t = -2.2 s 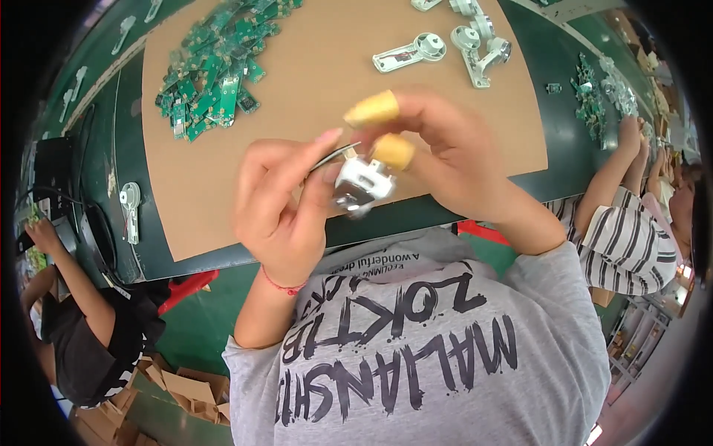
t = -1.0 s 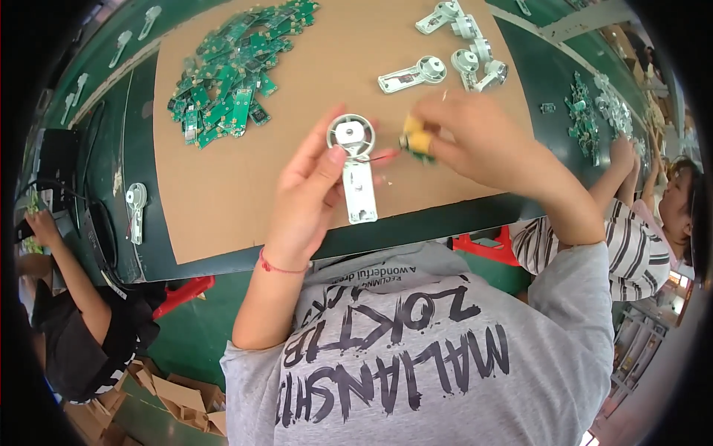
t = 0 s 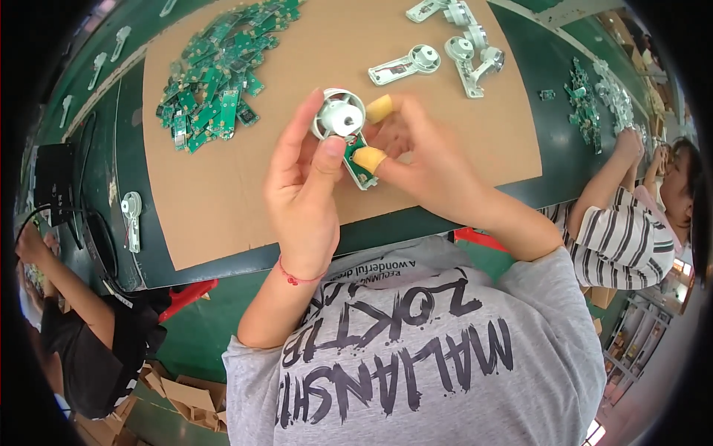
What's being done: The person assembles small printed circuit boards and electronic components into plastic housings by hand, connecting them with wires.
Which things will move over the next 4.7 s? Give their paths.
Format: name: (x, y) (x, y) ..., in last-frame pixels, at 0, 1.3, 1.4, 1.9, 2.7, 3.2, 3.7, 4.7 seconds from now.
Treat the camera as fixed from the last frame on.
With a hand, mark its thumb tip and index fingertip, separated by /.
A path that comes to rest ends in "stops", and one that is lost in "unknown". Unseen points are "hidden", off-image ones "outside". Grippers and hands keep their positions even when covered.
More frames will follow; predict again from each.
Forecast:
white plastic fan housing: (404, 66) (403, 89) (386, 104) (390, 179) (397, 180) (381, 197) (363, 203) (330, 158)
small green circuit board: (227, 115) (231, 106) (224, 108) (315, 129) (351, 145) (335, 161) (320, 176) (401, 179)
left hand: (341, 140)/(318, 97) (220, 123)/(219, 111) (226, 113)/(216, 106) (318, 135)/(314, 118) (332, 165)/(340, 134) (335, 171)/(342, 149) (330, 175)/(332, 144) (315, 144)/(316, 107)
right hand: (365, 153)/(375, 111) (413, 93)/(399, 82) (404, 107)/(385, 93) (366, 136)/(360, 140) (382, 161)/(398, 158) (368, 180)/(377, 159) (362, 162)/(364, 152) (408, 143)/(399, 131)

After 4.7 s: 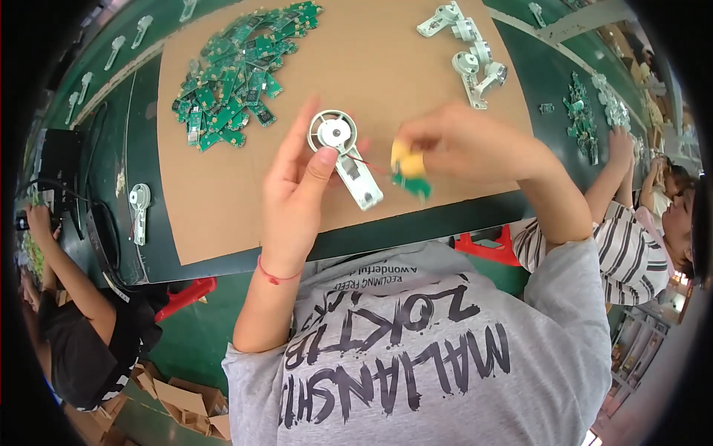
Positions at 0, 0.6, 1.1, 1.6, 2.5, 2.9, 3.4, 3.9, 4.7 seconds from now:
white plastic fan housing: (346, 159) (356, 149) (344, 129) outside hidden hidden hidden hidden hidden
small green circuit board: (411, 183) (369, 172) (359, 172) hidden hidden hidden hidden hidden hidden
white plastic fan housing: (469, 77) (469, 77) (469, 77) (469, 77) (469, 77) (395, 109) (357, 155) (356, 175) (375, 203)
small green circuit board: (263, 114) (263, 114) (263, 114) (263, 114) (263, 114) (263, 114) (263, 114) (263, 114) (340, 147)
white plastic fan housing: (490, 77) (490, 77) (490, 77) (490, 77) (490, 77) (437, 110) (425, 102) stops
white plastic fan housing: (480, 52) (480, 52) (480, 52) (480, 52) (480, 52) (393, 66) stops
white plastic fan housing: (466, 30) (466, 30) (466, 30) (466, 30) (467, 30) (411, 47) (418, 42) stops
left hand: (333, 145)/(333, 111) (342, 145)/(321, 97) (356, 131)/(315, 80) (340, 115)/(293, 71) (353, 141)/(359, 118) (392, 111)/(405, 79) (372, 171)/(342, 153) (264, 117)/(252, 109) (343, 154)/(347, 138)
right hand: (417, 150)/(409, 139) (382, 164)/(376, 152) (359, 157)/(354, 151) outside (470, 12)/(466, 6) (417, 25)/(407, 19) (392, 157)/(390, 140) (376, 185)/(368, 168) (384, 187)/(373, 180)

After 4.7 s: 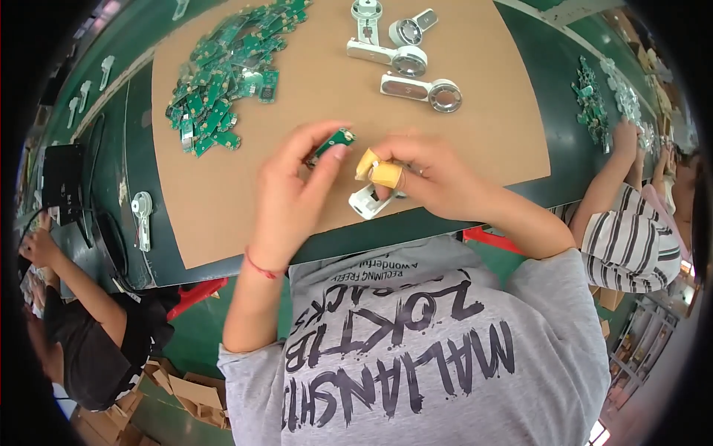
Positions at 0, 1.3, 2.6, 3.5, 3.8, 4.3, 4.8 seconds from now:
white plastic fan housing: (374, 198) (383, 207) (351, 194) (352, 158) (354, 153) (350, 142) (301, 103)
small green circuit board: (332, 144) (357, 157) (345, 158) (384, 170) (376, 171) (370, 168) (324, 137)
left hand: (338, 150)/(341, 133) (344, 168)/(352, 140) (342, 164)/(328, 128) (350, 155)/(333, 103) (350, 147)/(327, 95) (347, 135)/(325, 86) (356, 114)/(282, 56)
right hand: (382, 183)/(370, 176) (386, 184)/(390, 168) (358, 163)/(350, 145) (387, 149)/(381, 150) (380, 158)/(382, 148) (378, 160)/(380, 149) (340, 148)/(344, 151)

